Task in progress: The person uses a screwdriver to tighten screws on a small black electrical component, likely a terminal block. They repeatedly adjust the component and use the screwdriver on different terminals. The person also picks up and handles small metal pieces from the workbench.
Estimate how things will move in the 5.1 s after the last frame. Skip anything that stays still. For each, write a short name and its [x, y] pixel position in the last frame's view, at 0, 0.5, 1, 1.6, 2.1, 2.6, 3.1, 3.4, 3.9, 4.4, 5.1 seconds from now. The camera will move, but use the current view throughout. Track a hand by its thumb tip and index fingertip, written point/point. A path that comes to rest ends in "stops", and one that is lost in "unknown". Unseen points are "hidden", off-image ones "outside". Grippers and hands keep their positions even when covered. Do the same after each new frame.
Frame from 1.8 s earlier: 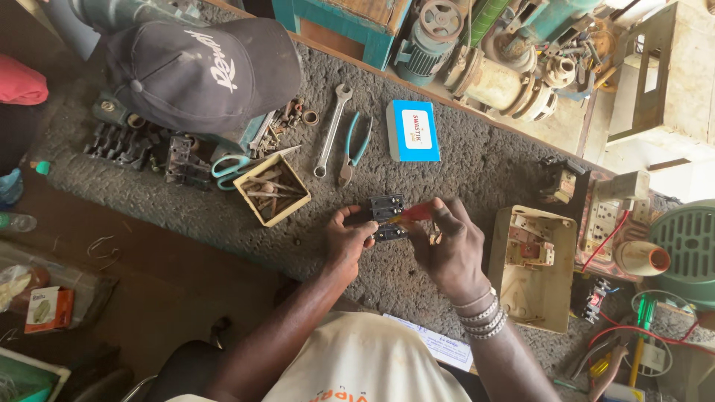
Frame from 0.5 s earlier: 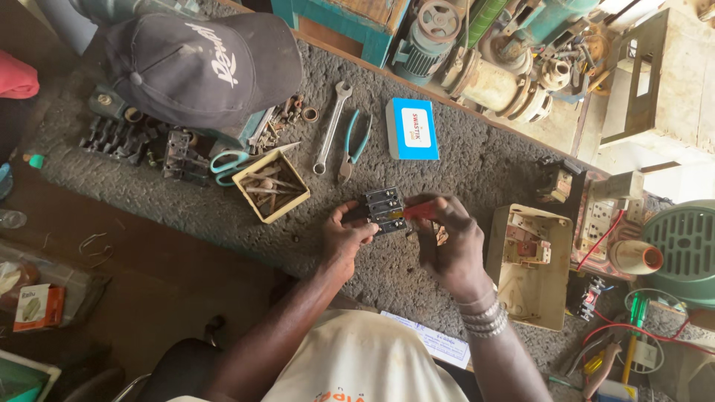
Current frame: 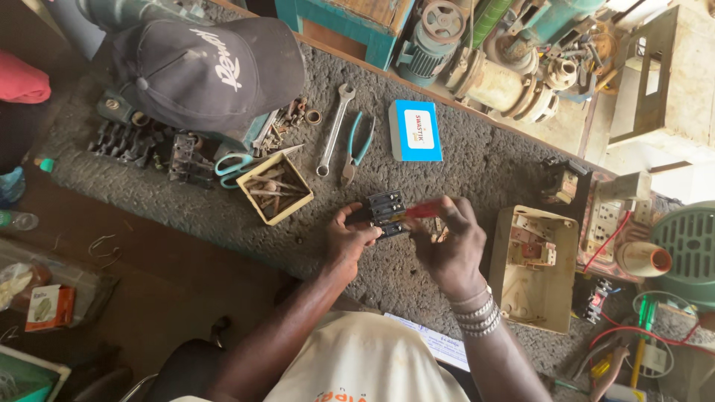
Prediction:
black terminal block: [385, 216] [385, 212] [385, 214] [387, 213] [386, 216] [388, 218] [389, 217] [390, 217] [397, 219] [405, 226] [405, 229]
red-handled screwdriver: [413, 212] [415, 223] [410, 223] [414, 212] [417, 212] [417, 220] [498, 201] [486, 208] [469, 217] stops
left hand: [379, 229]/[362, 204] [380, 229]/[362, 206] [381, 229]/[363, 205] [380, 229]/[363, 205] [378, 229]/[361, 203] [376, 230]/[360, 205] [378, 229]/[364, 205] [380, 229]/[373, 212] [382, 224]/[371, 209] [377, 227]/[380, 220] [382, 228]/[379, 226]
right hand: [410, 217]/[444, 200] [406, 221]/[436, 206] [409, 223]/[430, 216] [416, 214]/[443, 201] [411, 215]/[437, 201] [418, 224]/[430, 212] [495, 189]/[508, 173] [444, 208]/[447, 171] [391, 245]/[398, 190] [394, 255]/[411, 194] [395, 254]/[412, 196]

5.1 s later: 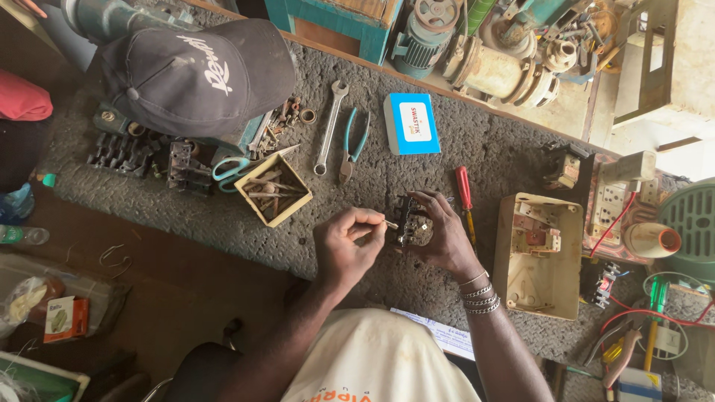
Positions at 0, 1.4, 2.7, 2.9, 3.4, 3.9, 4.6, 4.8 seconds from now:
black terminal block: [406, 222] [395, 210] [398, 203] [395, 212] [395, 215] [391, 228] [398, 225] [398, 226]
small metal contact strip: [389, 224] [432, 284] [367, 229] [362, 228] [364, 228] hidden hidden hidden
left hand: [382, 223]/[378, 221] [421, 312]/[416, 313] [360, 231]/[365, 224] [355, 229]/[361, 223] [360, 226]/[361, 219] [365, 231]/[362, 209] [380, 235]/[358, 195] [380, 238]/[356, 191]
right hand: [397, 248]/[410, 189] [397, 211]/[401, 194] [393, 224]/[414, 184] [405, 222]/[425, 180] [401, 248]/[402, 186] [393, 256]/[405, 200] [400, 253]/[412, 199] [397, 253]/[412, 200]

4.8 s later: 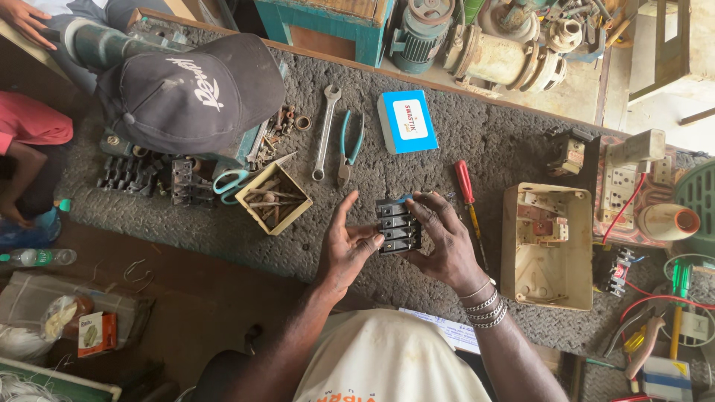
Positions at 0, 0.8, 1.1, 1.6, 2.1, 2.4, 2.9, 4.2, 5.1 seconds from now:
black terminal block: [398, 226] [396, 228] [398, 230] [355, 221] [357, 217] [360, 220] [378, 225] [387, 218] [378, 218]
small yellow screwdriver: [635, 339] [635, 339] [635, 339] [635, 339] [635, 339] hidden hidden [449, 166] [379, 205]
left hand: [382, 239]/[355, 193] [382, 246]/[351, 194] [382, 246]/[356, 200] [347, 238]/[339, 212] [345, 232]/[340, 213] [349, 236]/[341, 214] [365, 239]/[355, 219] [378, 233]/[365, 216] [381, 229]/[367, 212]
right hand: [400, 253]/[409, 199] [399, 259]/[407, 203] [403, 260]/[408, 202] [541, 260]/[559, 237] [646, 341]/[655, 340] [632, 321]/[659, 324] [655, 316]/[710, 356] [445, 184]/[438, 176] [389, 226]/[383, 222]

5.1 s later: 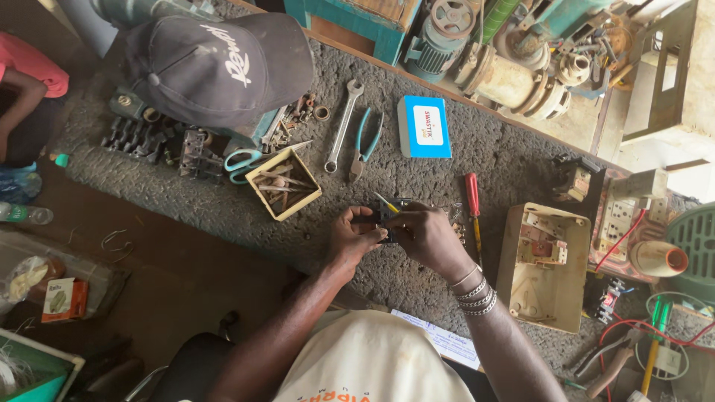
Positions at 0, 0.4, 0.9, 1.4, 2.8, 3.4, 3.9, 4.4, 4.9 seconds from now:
small yellow screwdriver: [390, 207] [381, 207] [405, 195] [407, 207] [387, 218] [382, 223] [429, 186] [414, 211] [413, 210]
right hand: [396, 229]/[390, 224] [392, 229]/[384, 223] [402, 223]/[397, 206] [407, 223]/[408, 215] [394, 228]/[385, 210] [390, 227]/[385, 218] [418, 201]/[418, 186] [403, 221]/[427, 197] [398, 219]/[425, 192]

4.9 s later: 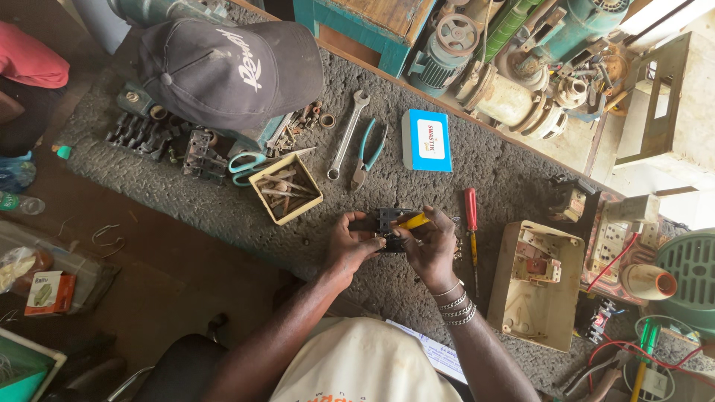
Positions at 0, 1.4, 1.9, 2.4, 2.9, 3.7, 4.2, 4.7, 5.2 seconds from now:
black terminal block: [390, 229] [388, 227] [390, 227] [393, 226] [392, 226] [393, 225] [394, 228] [396, 226] [396, 211]
small yellow screwdriver: [413, 222] [405, 230] [403, 230] [404, 232] [407, 241] [398, 235] [408, 231] [414, 237] [404, 234]
left hand: [383, 241]/[365, 215] [383, 239]/[363, 216] [383, 239]/[364, 218] [384, 239]/[363, 218] [384, 237]/[358, 218] [384, 241]/[360, 222] [385, 241]/[361, 221] [386, 239]/[361, 220] [381, 223]/[377, 195]
right hand: [397, 230]/[426, 206] [401, 234]/[419, 221] [397, 238]/[416, 224] [397, 237]/[419, 228] [397, 240]/[417, 235] [396, 236]/[413, 227] [399, 236]/[425, 232] [401, 236]/[415, 227] [413, 259]/[408, 237]

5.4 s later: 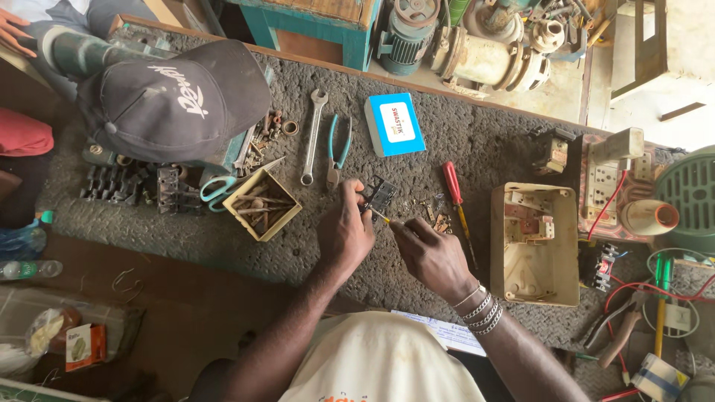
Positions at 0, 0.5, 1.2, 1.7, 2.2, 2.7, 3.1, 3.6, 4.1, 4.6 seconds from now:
small yellow screwdriver: [390, 221] [395, 221] [403, 220] [410, 230] [401, 228] stops
left hand: [369, 214]/[359, 188] [375, 213]/[367, 186] [379, 217]/[376, 186] [378, 219]/[377, 189] [378, 215]/[373, 189] [379, 214]/[372, 191] [378, 213]/[371, 192] [379, 215]/[373, 194] [375, 210]/[376, 193] [373, 209]/[379, 192]
right hand: [401, 247]/[390, 223] [403, 243]/[400, 221] [421, 249]/[404, 219] [407, 238]/[406, 228] [406, 228]/[398, 224] [404, 226]/[401, 226] [410, 240]/[404, 219] [407, 234]/[403, 224] [409, 239]/[404, 222] [401, 232]/[400, 226]

